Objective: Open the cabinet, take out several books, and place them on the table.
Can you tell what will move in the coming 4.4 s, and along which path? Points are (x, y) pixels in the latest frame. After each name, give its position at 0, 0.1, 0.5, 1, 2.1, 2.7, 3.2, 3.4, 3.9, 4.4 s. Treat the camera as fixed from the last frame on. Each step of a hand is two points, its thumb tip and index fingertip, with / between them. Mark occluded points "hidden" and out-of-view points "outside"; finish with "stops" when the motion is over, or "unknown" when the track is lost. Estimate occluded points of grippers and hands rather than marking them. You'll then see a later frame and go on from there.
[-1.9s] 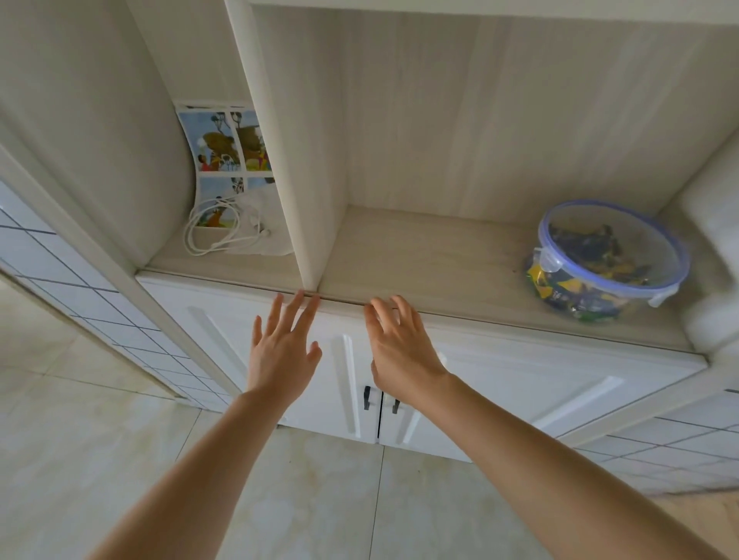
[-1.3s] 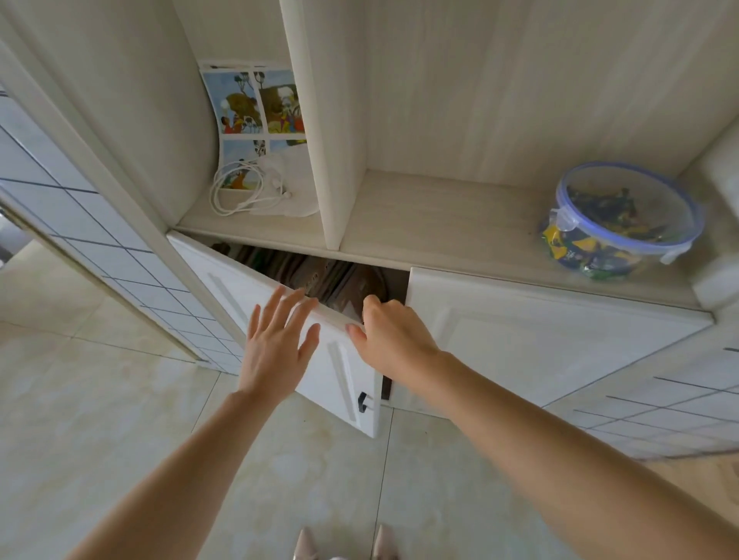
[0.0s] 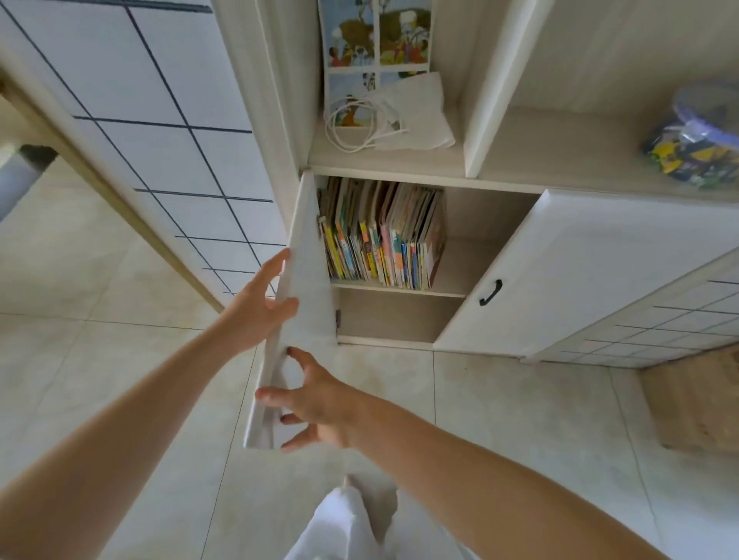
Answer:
white cabinet door with black handle: (298, 318) (291, 317) (276, 323) (269, 314) stops
stack of books with brown frog cover: (428, 242) (428, 242) (428, 242) (428, 242) (430, 226) (440, 228) stops
left hand: (296, 304)/(294, 250) (282, 304)/(285, 250) (266, 301)/(262, 259) (346, 260)/(346, 230) (433, 268)/(423, 248) (443, 261)/(427, 247) (435, 261)/(423, 249) (435, 263)/(421, 249) (445, 261)/(416, 246) (439, 268)/(420, 250)
right hand: (253, 397)/(281, 350) (227, 394)/(263, 348) (213, 380)/(249, 350) (411, 320)/(407, 309) (410, 231)/(420, 232) (421, 228)/(434, 228) (420, 227)/(435, 224) (427, 229)/(436, 224) (428, 227)/(436, 226) (430, 235)/(443, 224)

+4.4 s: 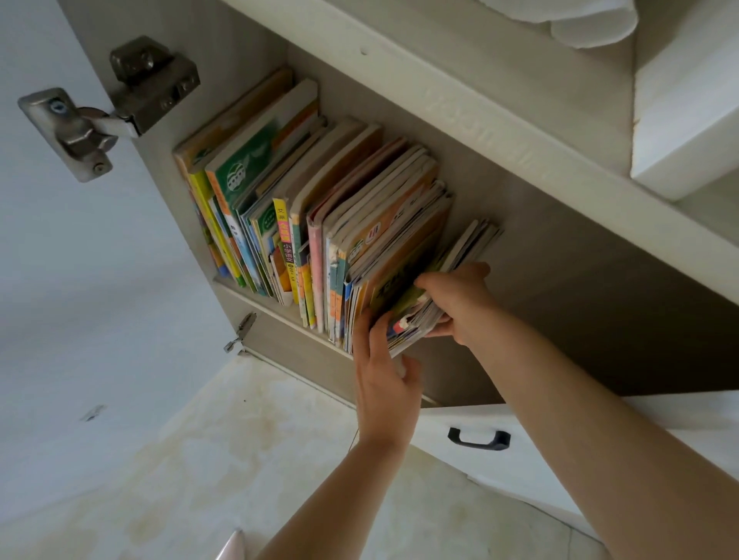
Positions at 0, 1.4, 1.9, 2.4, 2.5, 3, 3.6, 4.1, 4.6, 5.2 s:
stack of books with brown frog cover: (442, 289) (348, 360) (326, 357) (292, 453) (262, 520) hidden hidden hidden hidden hidden
left hand: (406, 353)/(386, 306) (325, 416)/(321, 372) (300, 415)/(291, 379) (230, 446)/(229, 388) (193, 479)/(193, 417) unknown
right hand: (418, 284)/(451, 273) (406, 357)/(421, 331) (375, 355)/(373, 318) (358, 409)/(364, 365) (353, 447)/(359, 406) unknown

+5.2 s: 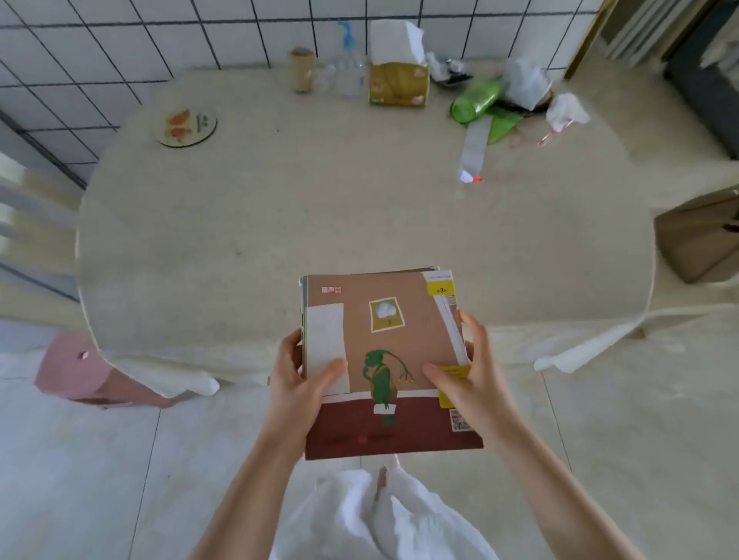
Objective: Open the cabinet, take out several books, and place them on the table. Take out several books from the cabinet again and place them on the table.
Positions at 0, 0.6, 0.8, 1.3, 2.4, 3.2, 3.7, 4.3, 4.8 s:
stack of books with brown frog cover: (385, 363) (323, 245) (316, 242) (323, 247) (318, 208) (314, 211) (308, 203) (308, 203) hidden
left hand: (344, 361)/(318, 329) (285, 270)/(273, 243) (279, 260)/(272, 240) (287, 261)/(277, 229) (291, 216)/(289, 209) (284, 215)/(277, 213) (323, 203)/(326, 192) (420, 304)/(433, 302) outside
right hand: (425, 365)/(456, 311) (362, 268)/(371, 240) (353, 262)/(366, 254) (359, 261)/(366, 228) (348, 207)/(358, 202) (343, 202)/(347, 206) (371, 222)/(373, 216) (438, 352)/(441, 341) outside

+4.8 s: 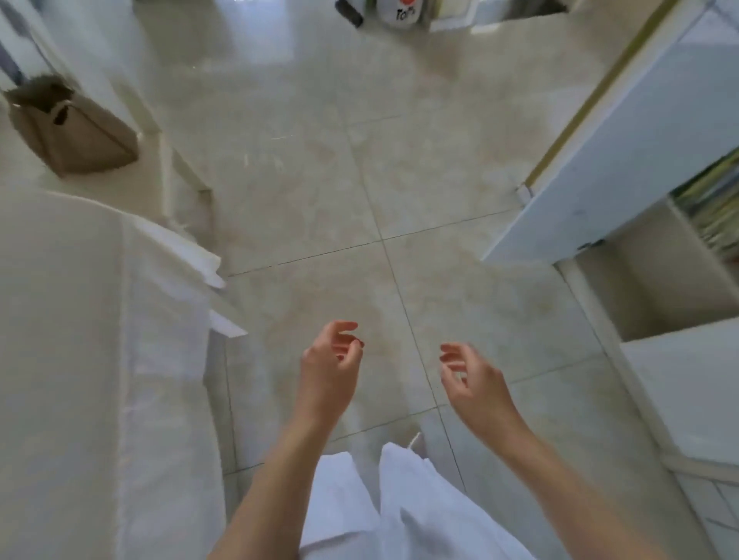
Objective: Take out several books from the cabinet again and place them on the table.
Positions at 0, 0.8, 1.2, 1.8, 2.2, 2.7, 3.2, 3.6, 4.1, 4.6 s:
left hand: (355, 343)/(360, 328) (656, 283)/(674, 278) (727, 239)/outside outside outside outside outside outside outside outside
right hand: (445, 367)/(439, 348) (729, 345)/(729, 339) outside outside outside outside outside outside outside outside

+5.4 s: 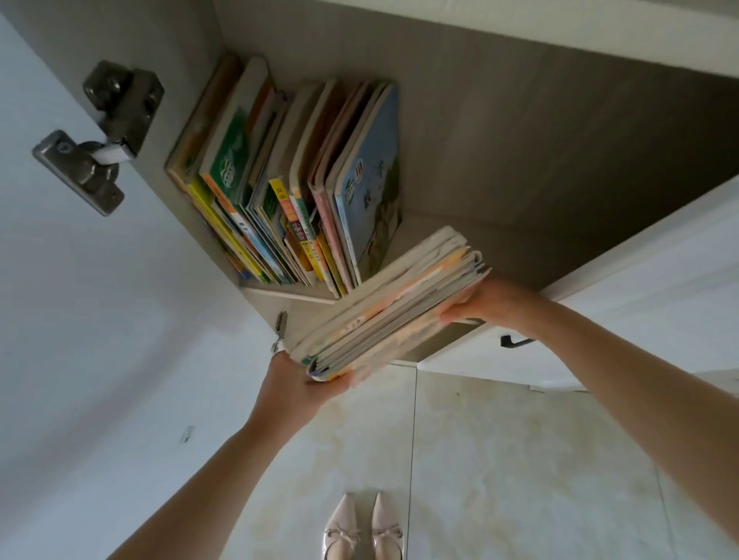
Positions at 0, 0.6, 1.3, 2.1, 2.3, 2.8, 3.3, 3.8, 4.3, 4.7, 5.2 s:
stack of books with orange cover: (390, 309) (407, 547) hidden hidden hidden hidden hidden hidden hidden hidden hidden
left hand: (355, 374)/(348, 326) outside/(256, 503) unknown
right hand: (438, 320)/(432, 288) (511, 529)/(456, 459) unknown

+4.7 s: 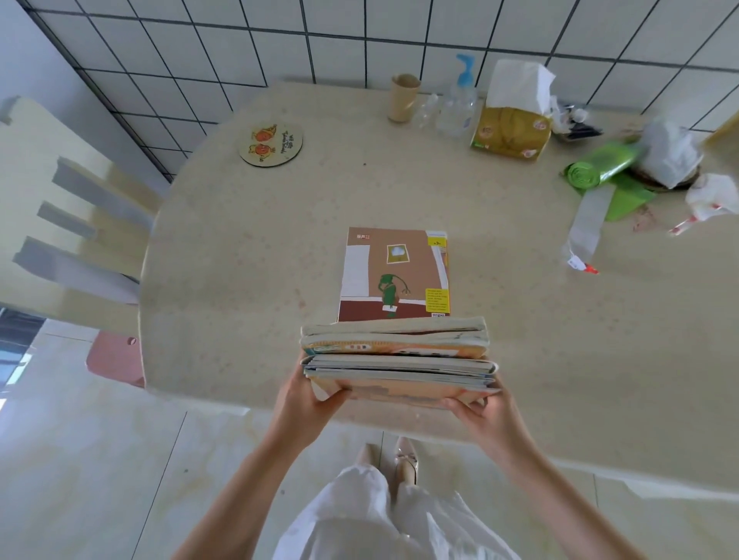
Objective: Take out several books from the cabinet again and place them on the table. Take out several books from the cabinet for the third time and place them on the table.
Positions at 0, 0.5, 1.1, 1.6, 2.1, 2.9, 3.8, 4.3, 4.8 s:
stack of books with orange cover: (398, 363) (395, 350) (424, 298) (409, 288) (405, 285) (398, 274) (394, 278) (394, 278) hidden
left hand: (348, 388)/(337, 360) (348, 381)/(337, 347) (378, 281)/(366, 268) (362, 263)/(356, 259) (361, 261)/(354, 260) (356, 258)/(358, 246) (519, 385)/(533, 367) outside outside
right hand: (447, 404)/(453, 379) (449, 376)/(454, 353) (458, 279)/(465, 271) (435, 268)/(440, 261) (431, 261)/(437, 255) (452, 269)/(467, 258) (573, 436)/(578, 409) outside outside

